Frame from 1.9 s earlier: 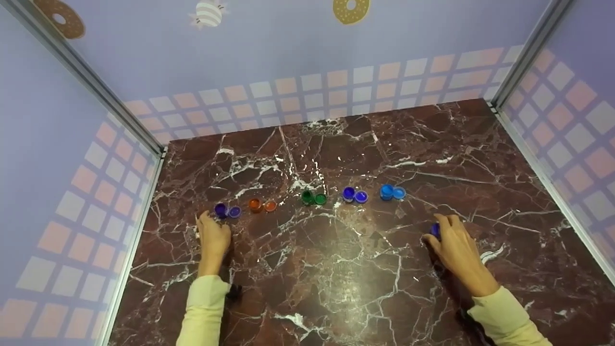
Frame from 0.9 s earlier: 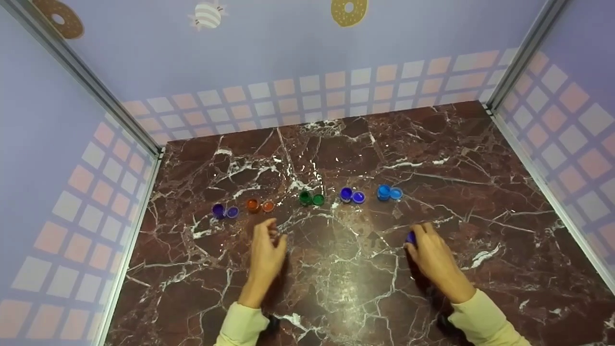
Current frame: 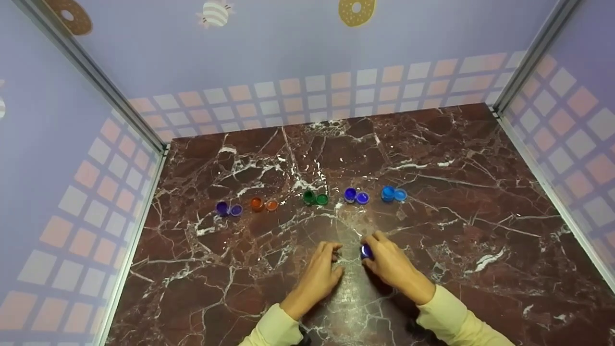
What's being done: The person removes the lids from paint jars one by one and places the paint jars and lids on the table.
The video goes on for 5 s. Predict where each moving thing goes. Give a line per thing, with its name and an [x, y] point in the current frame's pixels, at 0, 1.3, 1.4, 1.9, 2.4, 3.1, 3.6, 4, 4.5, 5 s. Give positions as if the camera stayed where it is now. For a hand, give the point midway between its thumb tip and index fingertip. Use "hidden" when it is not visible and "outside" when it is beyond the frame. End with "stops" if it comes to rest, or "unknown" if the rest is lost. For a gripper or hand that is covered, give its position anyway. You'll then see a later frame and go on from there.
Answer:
dark blue paint jar: [365, 254] [337, 261] [337, 261] [336, 261] [336, 262] [336, 263] [334, 262] hidden hidden hidden
dark blue paint jar lid: [367, 251] [340, 257] [340, 257] [339, 258] [339, 259] [339, 260] [337, 261] hidden hidden hidden
right hand: [361, 248] [334, 253] [336, 253] [336, 256] [333, 261] [334, 253] [338, 245] [333, 253] [330, 261] [333, 261]

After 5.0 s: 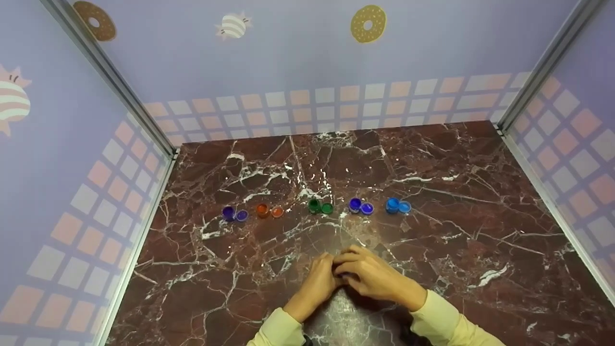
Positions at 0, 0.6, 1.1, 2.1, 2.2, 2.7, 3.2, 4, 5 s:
right hand: [336, 270] [340, 257] [339, 263] [342, 256] [345, 248] [340, 252] [338, 262] [339, 273] [337, 256]

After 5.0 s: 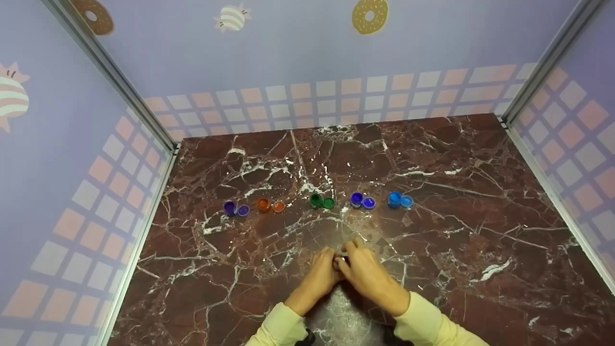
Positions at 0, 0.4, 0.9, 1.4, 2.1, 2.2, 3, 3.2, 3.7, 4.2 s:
dark blue paint jar: hidden hidden [340, 267] [341, 267] [343, 268] [343, 266] [346, 264] [346, 264] [355, 261] [373, 255]
dark blue paint jar lid: [344, 260] [344, 262] [344, 265] [346, 264] [349, 263] [350, 259] [369, 263] [375, 263] [394, 258] [416, 254]
left hand: [340, 262] [337, 262] [341, 266] [344, 263] [342, 265] [342, 265] [344, 264] [346, 262] [353, 259] [372, 254]
right hand: [338, 251] [337, 256] [335, 264] [338, 267] [345, 261] [346, 259] [364, 260] [370, 260] [389, 255] [408, 250]

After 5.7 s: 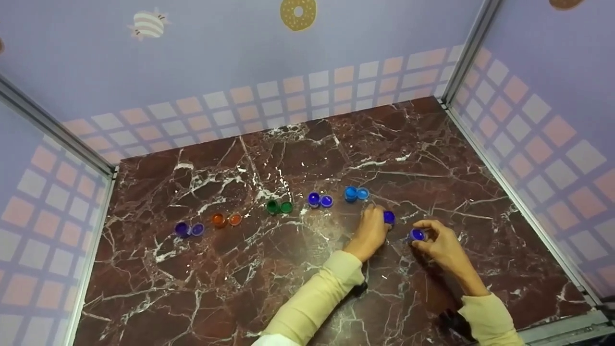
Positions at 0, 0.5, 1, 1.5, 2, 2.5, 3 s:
dark blue paint jar: [388, 218] [393, 200] [394, 189] stops
dark blue paint jar lid: [417, 235] [420, 232] [428, 227] [430, 215] [425, 197] [414, 187] [410, 186]
left hand: [383, 216] [389, 199] [390, 188] stops
right hand: [410, 231] [412, 228] [420, 222] [424, 210] [420, 194] [411, 183] [406, 183]

